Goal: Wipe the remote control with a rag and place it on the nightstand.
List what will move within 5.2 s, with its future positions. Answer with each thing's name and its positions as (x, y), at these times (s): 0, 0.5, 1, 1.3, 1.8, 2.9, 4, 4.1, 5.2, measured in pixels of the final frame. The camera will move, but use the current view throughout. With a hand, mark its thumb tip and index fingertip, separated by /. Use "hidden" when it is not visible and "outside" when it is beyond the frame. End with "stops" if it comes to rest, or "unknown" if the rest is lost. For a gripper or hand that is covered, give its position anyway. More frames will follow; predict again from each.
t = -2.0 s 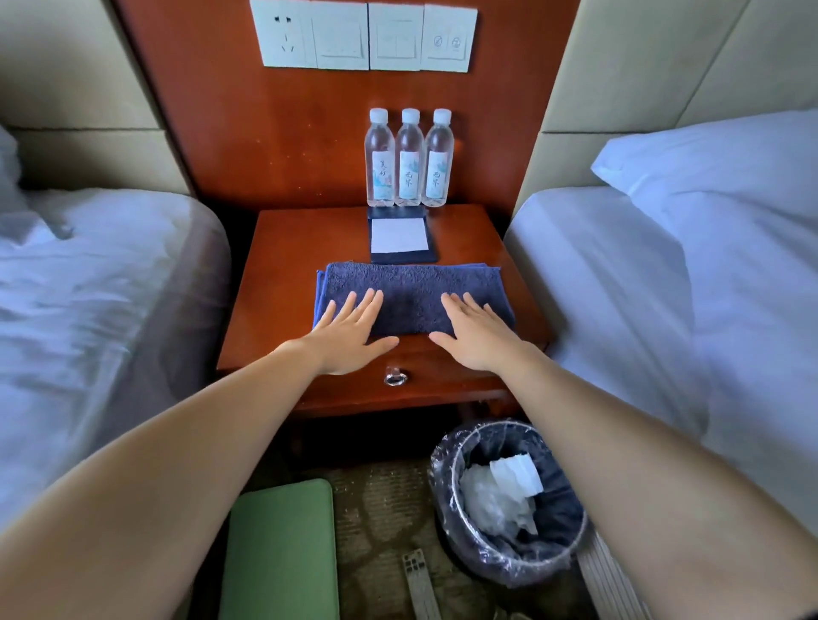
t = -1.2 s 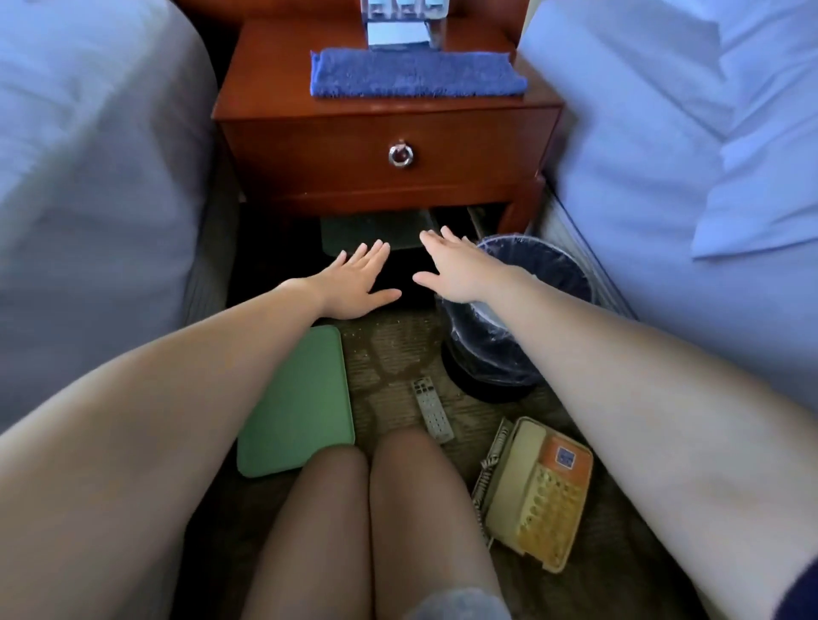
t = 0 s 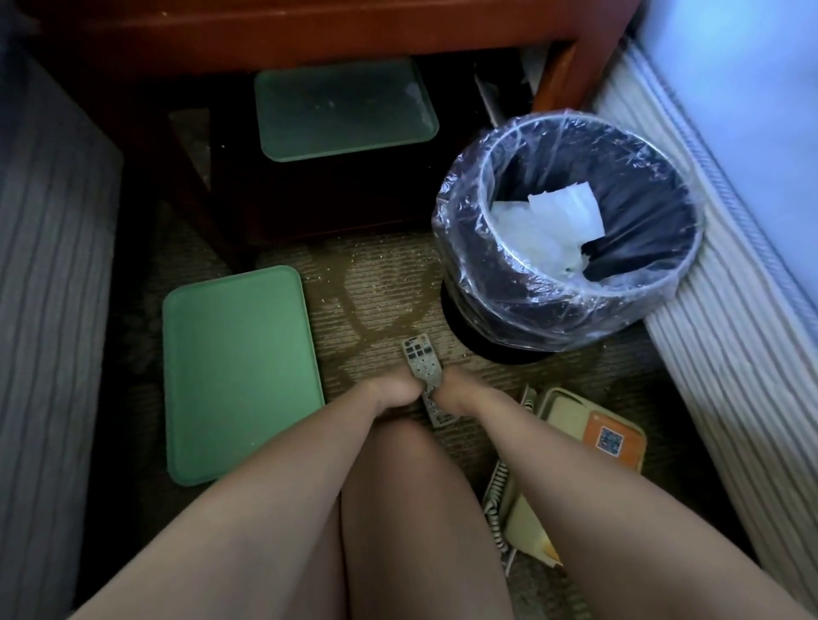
beige remote control: (429, 380) (403, 334) (384, 275) (361, 254) (334, 168) outside outside outside outside
left hand: (427, 376)/(431, 375) (399, 347)/(397, 334) (370, 294)/(357, 277) (341, 273)/(333, 257) (296, 166)/(286, 143) outside outside outside outside
right hand: (428, 392)/(432, 387) (405, 337)/(405, 333) (393, 289)/(378, 300) (367, 272)/(362, 287) (376, 199)/(336, 182) outside outside outside outside

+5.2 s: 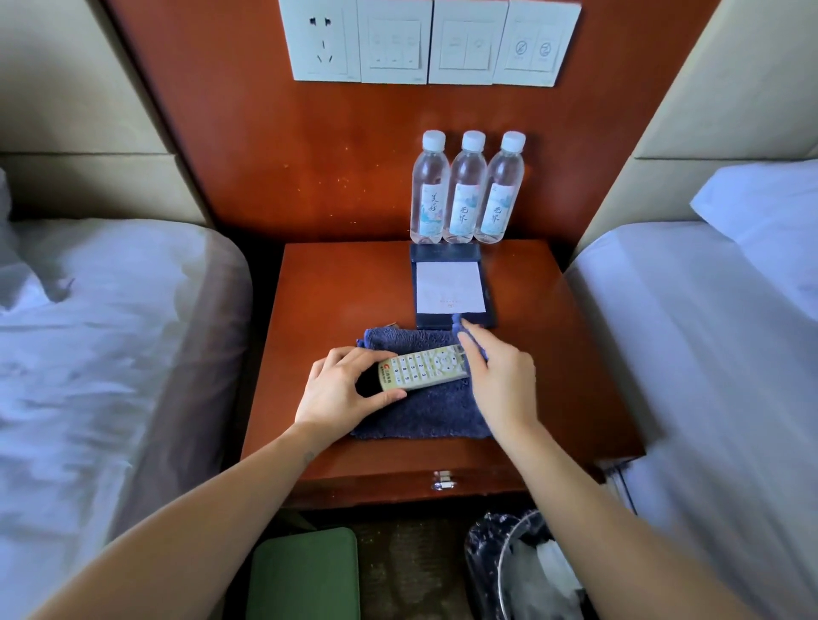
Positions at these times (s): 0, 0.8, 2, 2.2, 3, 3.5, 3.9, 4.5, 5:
beige remote control: (426, 367) (419, 368) (402, 339) (405, 344) (394, 353) (396, 366) (400, 372) (412, 371) (379, 382)
blue rag: (428, 400) (416, 401) (448, 381) (517, 360) (475, 366) (479, 369) (481, 367) (489, 365) (465, 376)
left hand: (406, 391)/(395, 352) (403, 392)/(393, 352) (358, 360)/(358, 339) (360, 361)/(361, 341) (367, 371)/(367, 347) (361, 381)/(373, 357) (387, 398)/(373, 348) (389, 396)/(375, 356) (384, 393)/(371, 357)
right hand: (463, 336)/(458, 323) (426, 342)/(421, 329) (547, 316)/(538, 315) (639, 296)/(624, 296) (408, 346)/(407, 330) (411, 364)/(408, 351) (413, 362)/(411, 347) (432, 356)/(425, 339) (388, 371)/(379, 359)

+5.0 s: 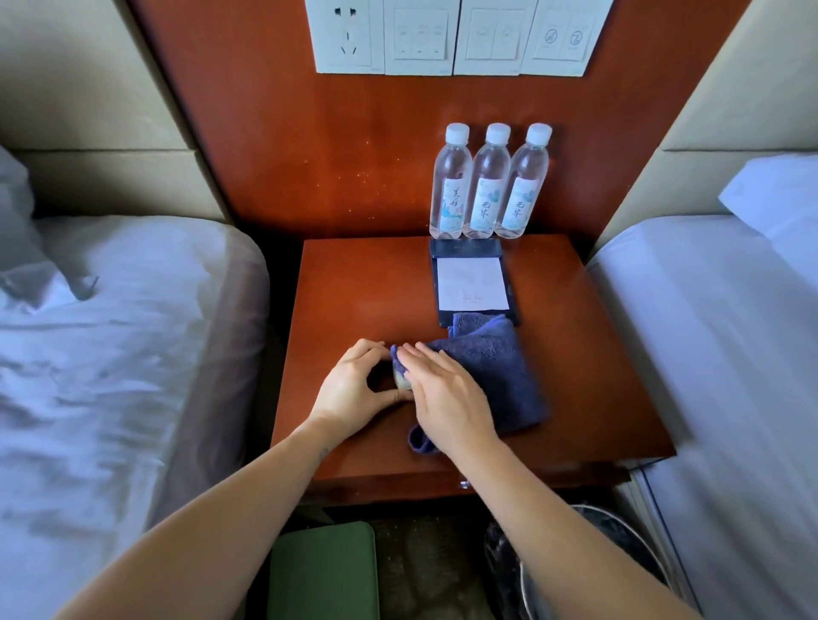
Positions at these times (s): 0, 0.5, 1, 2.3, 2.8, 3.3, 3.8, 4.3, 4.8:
beige remote control: (403, 380) (443, 370) (429, 364) (436, 363) (441, 377) (421, 381) (393, 370) (410, 346) (444, 351)
blue rag: (491, 375) (498, 362) (519, 366) (498, 381) (502, 379) (510, 377) (466, 391) (498, 376) (480, 393)
left hand: (408, 391)/(395, 354) (422, 394)/(409, 359) (403, 381)/(396, 361) (402, 387)/(397, 361) (413, 410)/(393, 362) (404, 401)/(391, 357) (381, 394)/(391, 364) (400, 363)/(383, 328) (465, 343)/(463, 307)
right hand: (414, 370)/(403, 357) (495, 353)/(491, 329) (457, 356)/(454, 333) (499, 364)/(502, 387) (530, 337)/(530, 335) (439, 379)/(440, 357) (380, 412)/(373, 399) (525, 329)/(537, 367) (471, 325)/(456, 291)

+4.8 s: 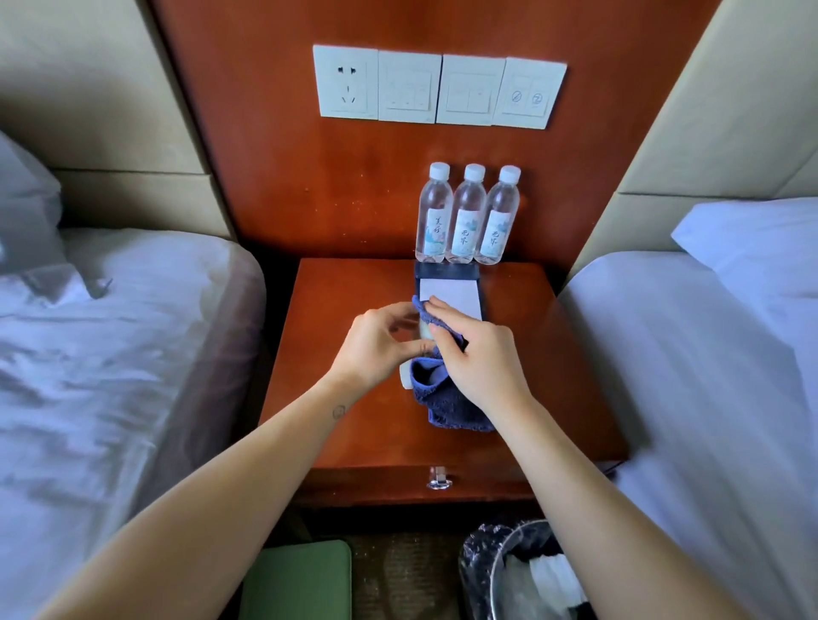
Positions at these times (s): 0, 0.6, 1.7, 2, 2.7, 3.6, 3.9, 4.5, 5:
beige remote control: (417, 352) (389, 360) (381, 379) (361, 359) (475, 274) (498, 293) stops
blue rag: (444, 384) (446, 384) (450, 382) (445, 391) (451, 392) (451, 392) (451, 392) (451, 392) (443, 403)
left hand: (435, 345)/(434, 313) (357, 389)/(357, 349) (356, 399)/(359, 375) (334, 382)/(335, 364) (488, 306)/(471, 292) (454, 323)/(461, 307) (449, 330)/(460, 308) (424, 350)/(403, 342) (391, 373)/(387, 365)
right hand: (439, 326)/(427, 296) (458, 334)/(445, 333) (423, 351)/(424, 341) (424, 362)/(428, 350) (485, 302)/(484, 284) (515, 301)/(515, 294) (502, 318)/(502, 295) (467, 339)/(459, 323) (442, 345)/(458, 350)

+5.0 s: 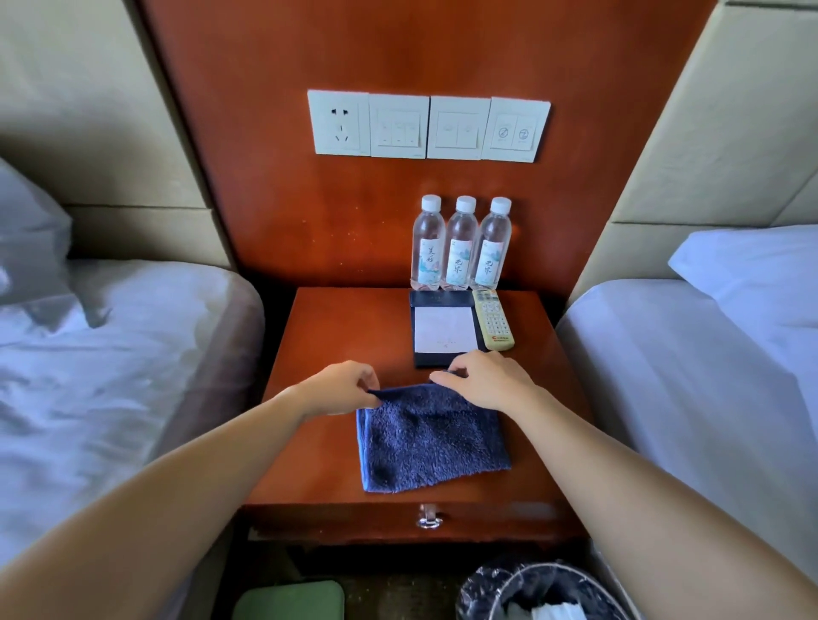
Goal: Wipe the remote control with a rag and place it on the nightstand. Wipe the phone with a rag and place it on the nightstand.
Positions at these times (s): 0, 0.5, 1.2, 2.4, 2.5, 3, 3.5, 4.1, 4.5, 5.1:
blue rag: (431, 436) (435, 432) (436, 431) (414, 429) (414, 427) (416, 429) (404, 428) stops
left hand: (380, 404)/(376, 396) (375, 414)/(370, 407) (373, 408)/(378, 403) (296, 423)/(312, 413) (293, 417)/(306, 409) (330, 472)/(348, 445) outside/(506, 544) outside outside outside
right hand: (431, 375)/(449, 380) (457, 352)/(470, 365) (456, 370)/(461, 385) (525, 428)/(517, 417) (532, 403)/(524, 397) (527, 490)/(531, 492) outside outside outside outside

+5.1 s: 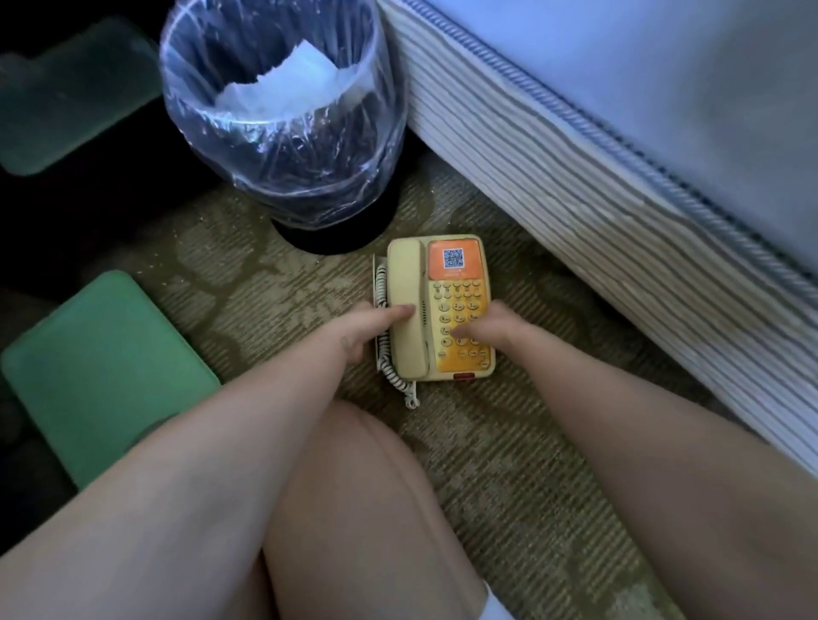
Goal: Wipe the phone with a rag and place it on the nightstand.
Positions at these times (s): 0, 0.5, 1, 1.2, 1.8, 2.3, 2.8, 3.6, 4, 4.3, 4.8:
beige and orange telephone: (438, 308) (440, 311) (432, 286) (416, 264) outside hidden hidden outside outside outside outside
left hand: (416, 307)/(388, 310) (423, 305)/(391, 308) (398, 284)/(368, 284) (360, 257)/(343, 270) outside unknown
right hand: (453, 334)/(469, 317) (467, 306)/(488, 302) (455, 260)/(483, 257) (438, 230)/(462, 237) outside unknown

